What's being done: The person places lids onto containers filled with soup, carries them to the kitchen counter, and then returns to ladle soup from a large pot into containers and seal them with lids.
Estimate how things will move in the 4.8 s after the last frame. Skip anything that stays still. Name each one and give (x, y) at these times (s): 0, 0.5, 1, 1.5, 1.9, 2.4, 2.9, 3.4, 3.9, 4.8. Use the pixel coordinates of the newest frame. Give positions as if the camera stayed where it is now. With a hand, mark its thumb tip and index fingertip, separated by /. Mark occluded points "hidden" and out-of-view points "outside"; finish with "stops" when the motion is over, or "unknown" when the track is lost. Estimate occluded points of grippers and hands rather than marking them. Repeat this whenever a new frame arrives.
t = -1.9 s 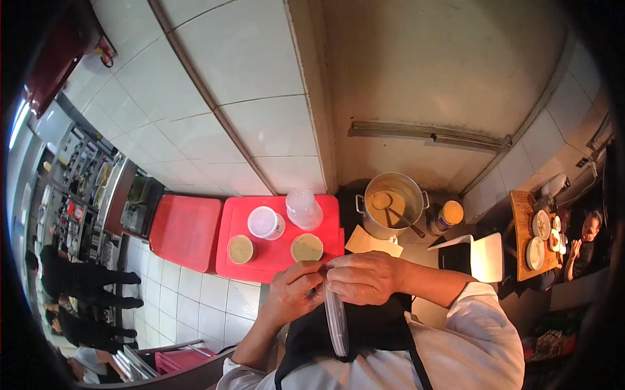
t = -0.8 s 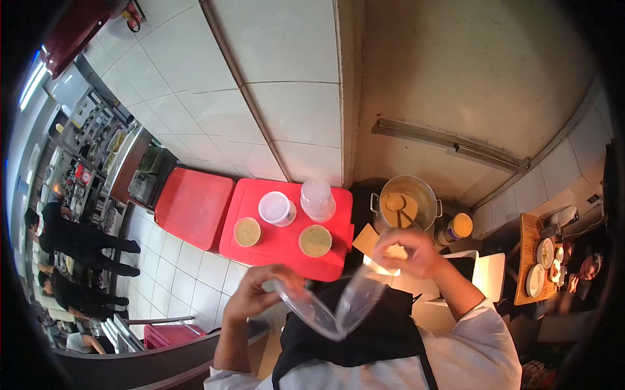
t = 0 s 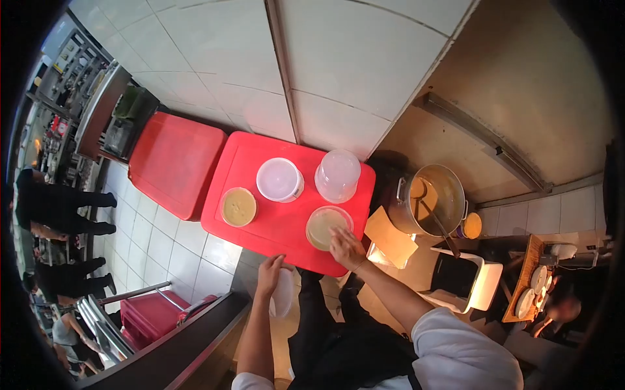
clear round plastic lid: (281, 292) (307, 266) (307, 264) (309, 266) (315, 275) (279, 263) (227, 202) stops
left hand: (281, 255)/(284, 255) (308, 236)/(304, 233) (307, 234)/(305, 234) (309, 236)/(307, 232) (318, 245)/(314, 238) (256, 239)/(261, 247) (214, 204)/(213, 205) (214, 205)/(215, 204) (216, 204)/(214, 201) (223, 200)/(217, 192)
right hand: (334, 244)/(332, 235) (324, 249)/(324, 234) (316, 241)/(311, 218) (317, 240)/(312, 215) (329, 234)/(337, 210) (289, 248)/(292, 236) (235, 187)/(233, 180) (238, 192)/(233, 183) (232, 194)/(224, 182) (235, 191)/(236, 176)

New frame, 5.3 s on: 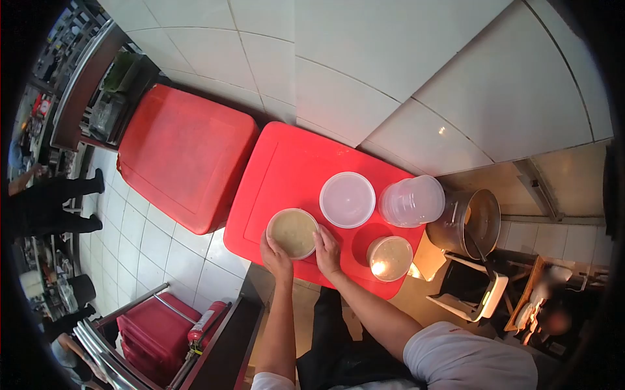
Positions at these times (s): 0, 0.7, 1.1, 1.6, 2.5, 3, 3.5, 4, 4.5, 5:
clear round plastic lid: (391, 258) (391, 258) (386, 264) (318, 260) (301, 238) (283, 257) (170, 291) (64, 275) (42, 276) (41, 295)
plastic tub of soup: (389, 258) (389, 258) (386, 265) (318, 262) (301, 240) (285, 257) (173, 293) (66, 275) (43, 276) (42, 295)
left hand: (268, 235)/(267, 229) (364, 266)/(361, 259) (370, 265)/(365, 260) (288, 272)/(285, 265) (258, 225)/(274, 217) (239, 248)/(254, 239) (135, 290)/(150, 276) (58, 294)/(64, 279) (43, 299)/(47, 291) unknown
right hand: (315, 233)/(316, 225) (421, 256)/(428, 244) (408, 264)/(405, 258) (349, 258)/(344, 253) (316, 227)/(302, 224) unknown

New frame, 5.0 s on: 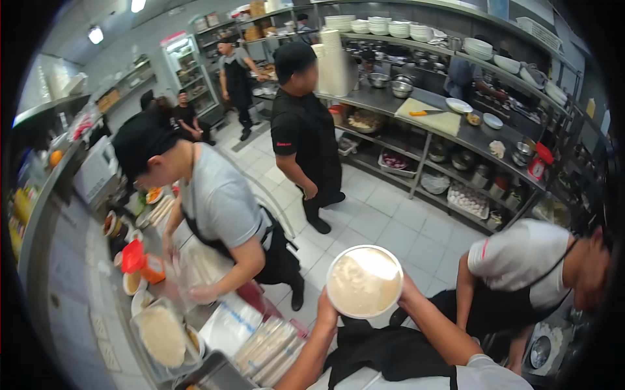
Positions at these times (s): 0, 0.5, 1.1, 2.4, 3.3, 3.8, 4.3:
clear round plastic lid: (364, 282) (335, 189) (285, 138) (166, 162) (139, 240) (139, 244) (131, 243)
plastic tub of soup: (364, 284) (336, 196) (287, 144) (168, 167) (143, 245) (144, 249) (135, 247)
plastic tub of soup: hidden hidden hidden (181, 170) (157, 244) (156, 248) (147, 249)
left hand: (333, 286)/(342, 283) (315, 199)/(320, 201) (277, 154)/(280, 156) (168, 164)/(170, 169) (141, 243)/(144, 249) (143, 239)/(145, 249) (143, 235)/(138, 246)
right hand: (385, 265)/(374, 268) (349, 185)/(343, 189) (292, 133)/(288, 139) (164, 155)/(166, 163) (137, 233)/(140, 238) (138, 238)/(144, 245) (152, 173)/(154, 178)

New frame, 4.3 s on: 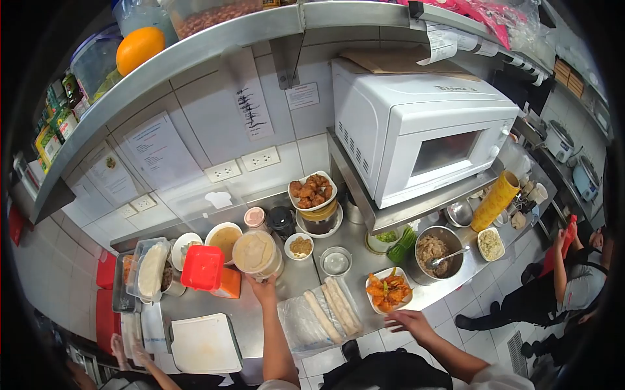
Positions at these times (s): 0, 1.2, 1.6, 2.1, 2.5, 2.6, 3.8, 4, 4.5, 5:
plastic tub of soup: (267, 270) (266, 256) (266, 256) (266, 256) hidden hidden hidden hidden hidden hidden
left hand: (275, 273)/(247, 266) outside unknown

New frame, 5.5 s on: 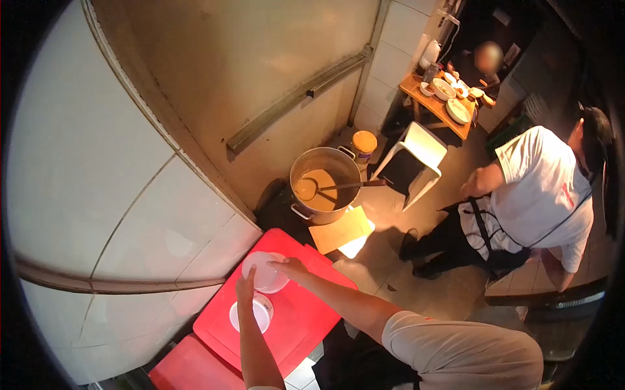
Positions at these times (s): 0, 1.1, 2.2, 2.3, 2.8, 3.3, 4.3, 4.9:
clear plastic tub: (264, 271) (269, 273) (272, 273) (272, 271) (273, 270) (291, 306) (316, 296) (296, 320)
long-handled metal ladle: (343, 186) (343, 186) (343, 186) (343, 186) (343, 186) (343, 186) (333, 194) (344, 177)
left hand: (254, 266)/(250, 274) (253, 266)/(257, 277) (259, 272)/(255, 277) (262, 272)/(254, 275) (262, 268)/(259, 271) (254, 324)/(270, 304) (305, 305)/(295, 295) (290, 336)/(278, 326)
right hand: (268, 266)/(281, 268) (272, 268)/(279, 264) (272, 264)/(280, 264) (269, 266)/(276, 258) (263, 263)/(272, 256) (306, 325)/(282, 292) (356, 204)/(357, 207) (367, 182)/(365, 178)

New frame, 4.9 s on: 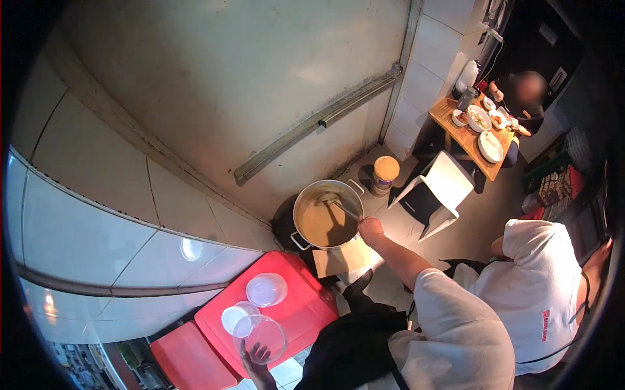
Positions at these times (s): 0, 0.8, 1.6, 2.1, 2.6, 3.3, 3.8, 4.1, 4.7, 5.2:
clear plastic tub: (260, 339) (266, 326) (270, 308) (280, 254) (287, 231) (309, 209) (312, 216) (307, 217) (289, 228) (283, 233)
long-handled metal ladle: (349, 212) (336, 230) (345, 229) (353, 228) (362, 214) (354, 215) (359, 233) (364, 229) (364, 213) (348, 219)
left hand: (242, 352)/(242, 341) (247, 338)/(247, 327) (248, 320)/(251, 310) (271, 268)/(260, 262) (282, 240)/(269, 237) (290, 214)/(290, 212) (290, 223)/(293, 218) (287, 221)/(290, 216) (271, 236)/(275, 229) (262, 244)/(265, 234)
right hand: (363, 227)/(363, 222) (352, 248)/(354, 248) (367, 237)/(369, 237) (383, 240)/(378, 239) (399, 230)/(394, 229) (399, 242)/(389, 225) (409, 270)/(400, 250) (406, 276)/(401, 262) (387, 232)/(384, 222) (368, 234)/(368, 232)

